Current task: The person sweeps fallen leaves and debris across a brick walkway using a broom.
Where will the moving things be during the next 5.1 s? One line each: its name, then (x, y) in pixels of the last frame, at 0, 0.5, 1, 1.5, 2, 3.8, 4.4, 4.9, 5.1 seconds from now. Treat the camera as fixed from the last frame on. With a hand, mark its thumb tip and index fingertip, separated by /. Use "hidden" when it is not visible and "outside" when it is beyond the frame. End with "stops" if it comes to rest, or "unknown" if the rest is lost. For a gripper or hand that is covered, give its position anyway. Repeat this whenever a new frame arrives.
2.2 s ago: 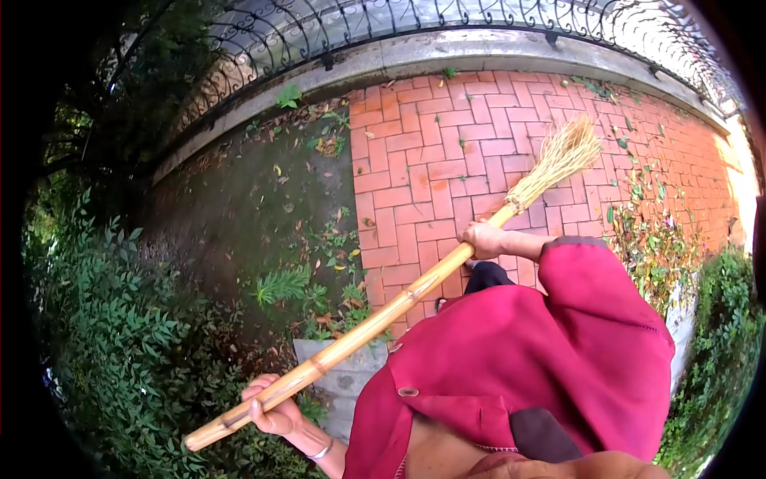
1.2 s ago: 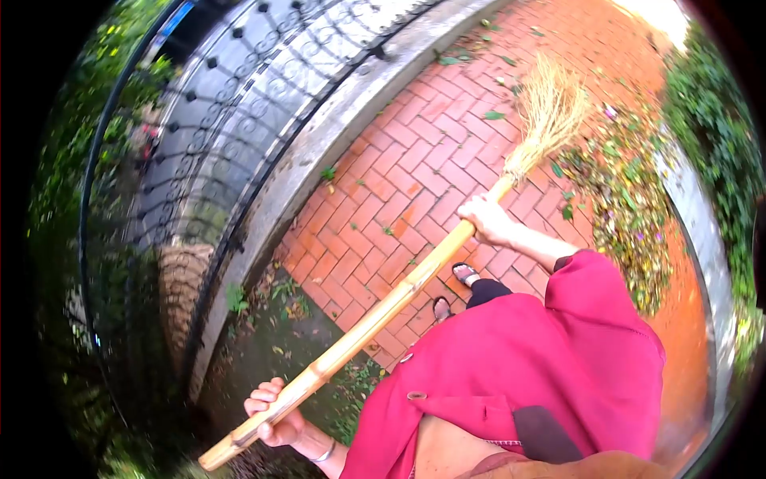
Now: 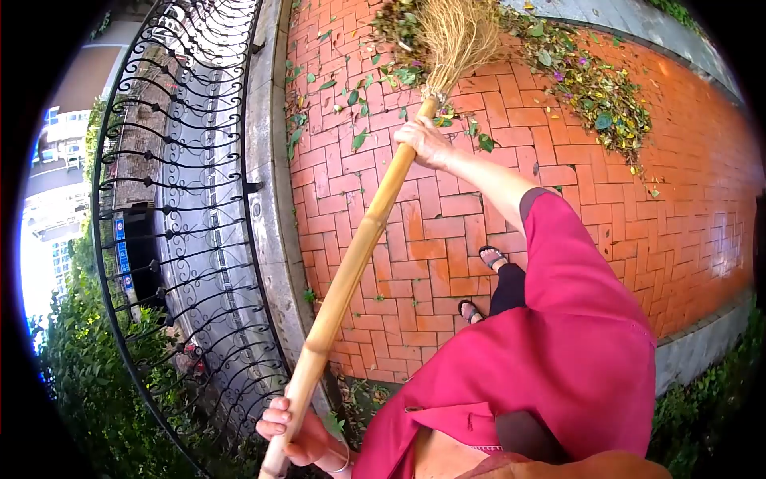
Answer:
bamboo-handled straw broom: (373, 225) (345, 357) (404, 346) (595, 302) (547, 231) (733, 132) (730, 249) (723, 188) (713, 153)
pile of fallen leaves: (533, 48) (518, 64) (557, 119) (666, 109) (646, 48) outside hidden outside outside
left hand: (288, 453)/(279, 431) outside outside (526, 353)/(529, 336) (436, 475)/(458, 454) (644, 144)/(636, 103) (721, 232)/(723, 236) (706, 183)/(708, 183) (688, 144)/(691, 143)
right hand: (407, 149)/(400, 143) (365, 328)/(356, 326) (420, 310)/(415, 309) (625, 279)/(625, 275) (531, 198)/(529, 199) unknown

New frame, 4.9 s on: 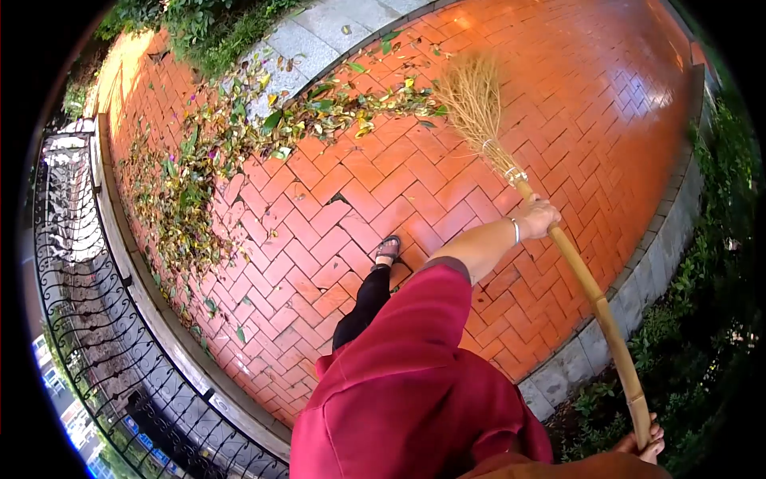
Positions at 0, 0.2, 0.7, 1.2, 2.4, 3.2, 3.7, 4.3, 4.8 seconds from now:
bamboo-handled straw broom: (566, 249) (522, 239) (442, 326) (473, 318) (312, 467) outside outside outside (355, 462)
pile of fallen leaves: (233, 144) (190, 173) (168, 243) (179, 210) stops
left hand: (545, 228)/(548, 227) (485, 221)/(489, 217) (412, 309)/(416, 303) (451, 299)/(454, 294) (305, 402)/(300, 393) (303, 447)/(300, 443) (327, 455)/(328, 449) (331, 464)/(334, 457) (340, 445)/(345, 439)
right hand: (662, 443)/(657, 443) (695, 371)/(694, 375) (659, 387)/(661, 384) (687, 427)/(683, 425) outside outside outside outside outside

